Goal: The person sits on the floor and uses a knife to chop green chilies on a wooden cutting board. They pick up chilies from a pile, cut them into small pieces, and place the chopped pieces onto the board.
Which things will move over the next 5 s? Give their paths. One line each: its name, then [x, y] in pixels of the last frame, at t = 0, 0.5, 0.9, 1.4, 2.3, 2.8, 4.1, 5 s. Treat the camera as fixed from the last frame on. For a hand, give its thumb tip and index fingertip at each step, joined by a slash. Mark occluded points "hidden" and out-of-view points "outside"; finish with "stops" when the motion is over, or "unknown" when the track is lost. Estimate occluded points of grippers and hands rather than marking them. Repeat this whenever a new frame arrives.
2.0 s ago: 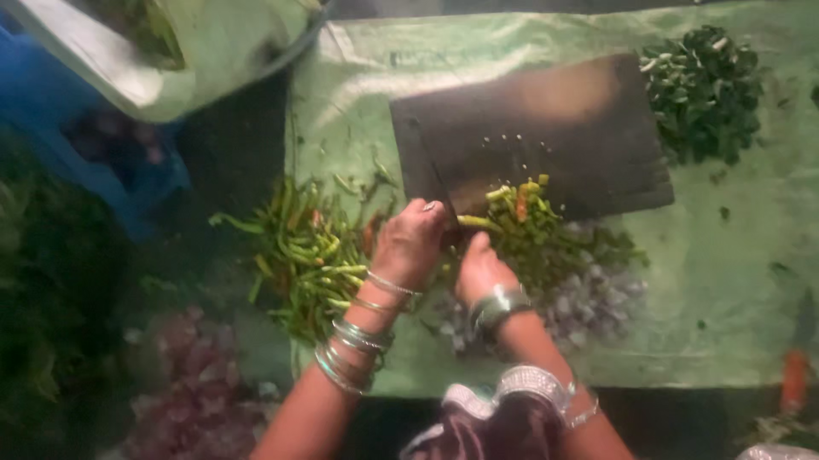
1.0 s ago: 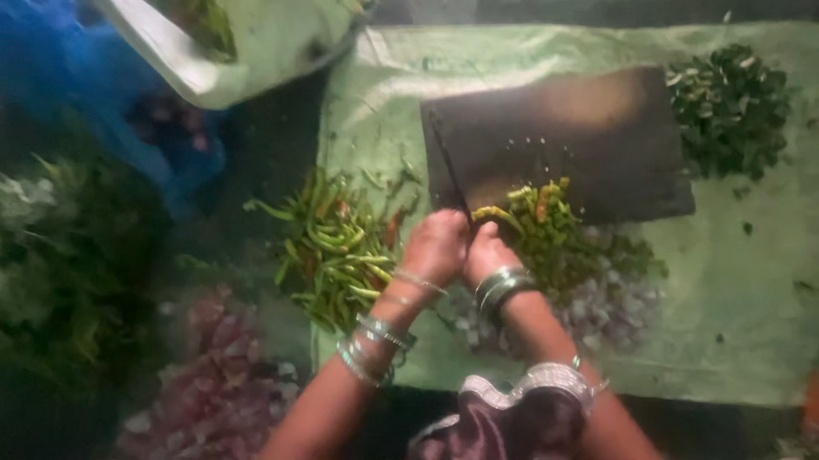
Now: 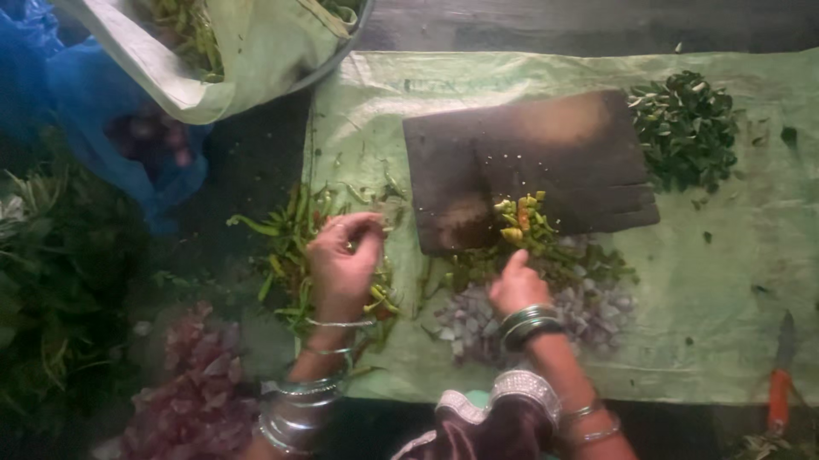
large dark-bladed knife: [490, 208] [466, 193] [461, 211] [444, 201] [446, 207] [447, 220] [460, 207] [444, 213]
green chili: [380, 230] [457, 236] [455, 247] [449, 232] hidden hidden hidden hidden
left hand: [378, 226]/[378, 217] [435, 242]/[436, 234] [431, 244]/[438, 241] [431, 244]/[435, 238] [260, 241]/[207, 238] [333, 248]/[321, 241] [443, 239]/[441, 239] [443, 253]/[442, 248]
right hand: [499, 280]/[526, 251] [475, 270]/[499, 244] [478, 277]/[507, 245] [459, 271]/[475, 250] [468, 282]/[487, 258] [464, 302]/[485, 274] [471, 284]/[494, 260] [463, 281]/[486, 248]

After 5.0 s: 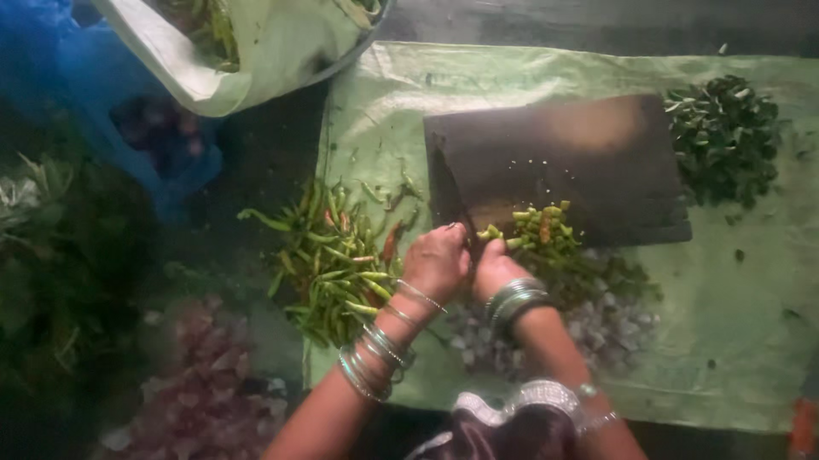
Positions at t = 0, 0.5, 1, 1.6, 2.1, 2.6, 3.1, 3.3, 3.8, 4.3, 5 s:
large dark-bladed knife: [462, 207] [466, 201] [460, 214] [523, 218] [487, 209] [479, 201] [460, 199] [470, 214] [493, 210] [470, 217] [498, 197]
green chili: hidden hidden hidden [497, 234] [492, 231] [484, 229] [487, 227] [489, 227] [517, 244] [517, 244] hidden
left hand: [460, 249]/[459, 243] [322, 219]/[295, 196] [371, 241]/[369, 243] [456, 230]/[470, 224] [456, 244]/[470, 236] [461, 243]/[466, 237] [474, 243]/[468, 238] [470, 247]/[469, 243] [393, 258]/[385, 252] [397, 234]/[393, 218] [457, 250]/[452, 250]
right hand: [476, 278]/[503, 246] [480, 277]/[500, 241] [475, 309]/[499, 273] [525, 294]/[559, 278] [482, 275]/[512, 252] [489, 286]/[518, 263] [475, 269]/[500, 248] [478, 292]/[492, 275] [504, 284]/[531, 249] [485, 295]/[504, 268] [506, 254]/[523, 243]

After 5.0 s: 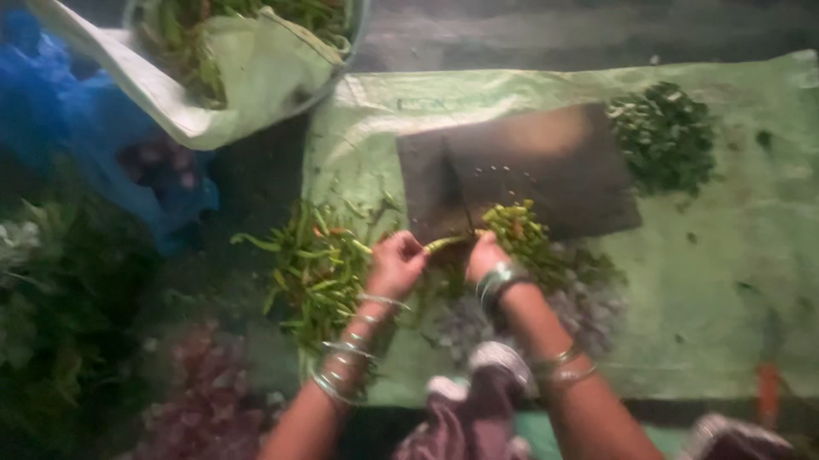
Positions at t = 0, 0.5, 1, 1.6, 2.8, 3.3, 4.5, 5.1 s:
large dark-bladed knife: [462, 201] [453, 211] [449, 218] [448, 203] [436, 197] [471, 223] [454, 198] [439, 204]
left hand: [424, 250]/[419, 251] [424, 252]/[424, 250] [434, 266]/[436, 256] [437, 257]/[437, 254] [300, 240]/[279, 224] [298, 228]/[297, 212] [436, 253]/[444, 243] [434, 245]/[439, 242]
right hand: [474, 252]/[489, 242] [464, 291]/[493, 257] [478, 260]/[473, 279] [472, 270]/[486, 252] [455, 280]/[469, 258] [481, 297]/[499, 273] [463, 277]/[488, 245] [456, 278]/[481, 238]

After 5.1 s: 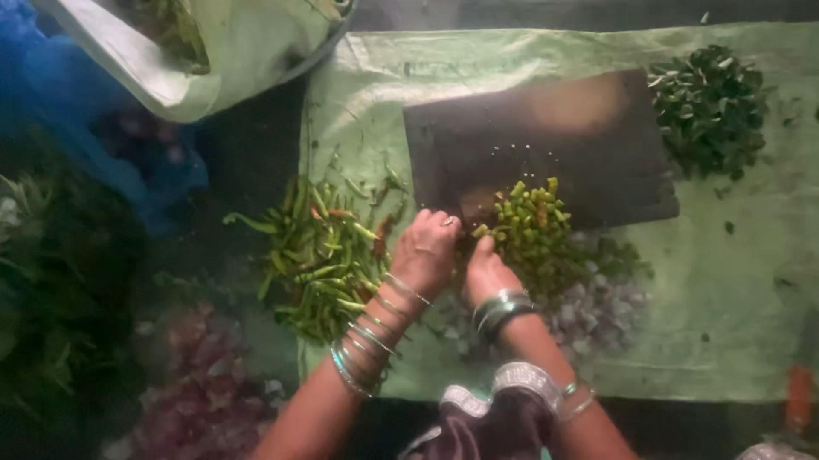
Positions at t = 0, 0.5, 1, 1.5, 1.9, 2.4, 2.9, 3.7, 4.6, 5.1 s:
large dark-bladed knife: [453, 198] [454, 197] [463, 204] [460, 205] [491, 207] [481, 194] [466, 182] [444, 208] [451, 210] [467, 218]
left hand: [447, 246]/[452, 243] [453, 244]/[452, 244] [357, 236]/[345, 227] [389, 266]/[388, 270] [382, 229]/[385, 221] [434, 238]/[436, 236] [437, 242]/[437, 236] [434, 237]/[437, 237] [305, 287]/[309, 276] [344, 228]/[346, 207]
right hand: [470, 279]/[498, 236] [480, 290]/[505, 249] [477, 281]/[496, 251] [480, 297]/[494, 266] [507, 298]/[525, 268] [483, 271]/[512, 250] [485, 268]/[510, 242] [472, 271]/[489, 254] [473, 290]/[490, 259] [481, 296]/[499, 265]

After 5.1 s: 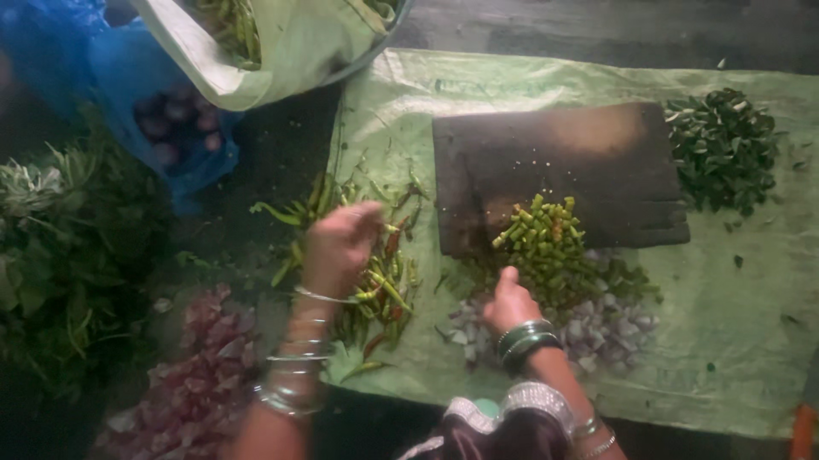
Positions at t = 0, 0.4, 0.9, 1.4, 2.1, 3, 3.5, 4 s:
large dark-bladed knife: [485, 227] [516, 219] [490, 210] [489, 206] [470, 209] [477, 212] [473, 226] [508, 222]
left hand: [375, 222]/[379, 203] [457, 247]/[465, 247] [467, 248]/[469, 252] [465, 259]/[470, 253] [480, 249]/[472, 245] [404, 271]/[394, 265] [391, 263]/[381, 258] [458, 245]/[463, 247]
right hand: [492, 304]/[512, 276] [520, 295]/[552, 274] [500, 287]/[524, 251] [498, 294]/[526, 262] [484, 292]/[505, 262] [477, 300]/[504, 275] [485, 317]/[503, 284] [511, 309]/[534, 285]

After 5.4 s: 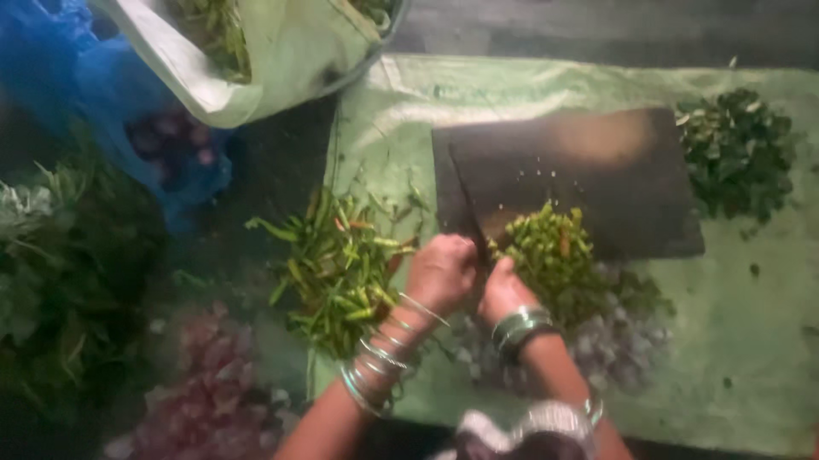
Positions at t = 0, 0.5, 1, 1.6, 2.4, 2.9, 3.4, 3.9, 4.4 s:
large dark-bladed knife: [471, 211] [470, 214] [515, 228] [490, 213] [469, 227] [483, 219] [485, 227] [538, 233] [509, 212]
green chili: hidden hidden [427, 214] [489, 255] [491, 255] hidden hidden hidden hidden
green chili: hidden hidden hidden hidden hidden hidden [324, 211] [492, 246] [509, 251]
left hand: [466, 257]/[465, 252] [409, 253]/[416, 245] [423, 218]/[420, 208] [470, 260]/[471, 253] [475, 266]/[469, 255] [402, 286]/[403, 274] [328, 216]/[331, 211] [459, 259]/[473, 251] [489, 268]/[485, 262]
right hand: [484, 294]/[507, 269] [482, 299]/[502, 269] [528, 318]/[547, 288] [509, 298]/[539, 272] [479, 296]/[502, 279] [504, 312]/[522, 280] [501, 318]/[518, 288] [541, 313]/[573, 293] [510, 301]/[532, 274]

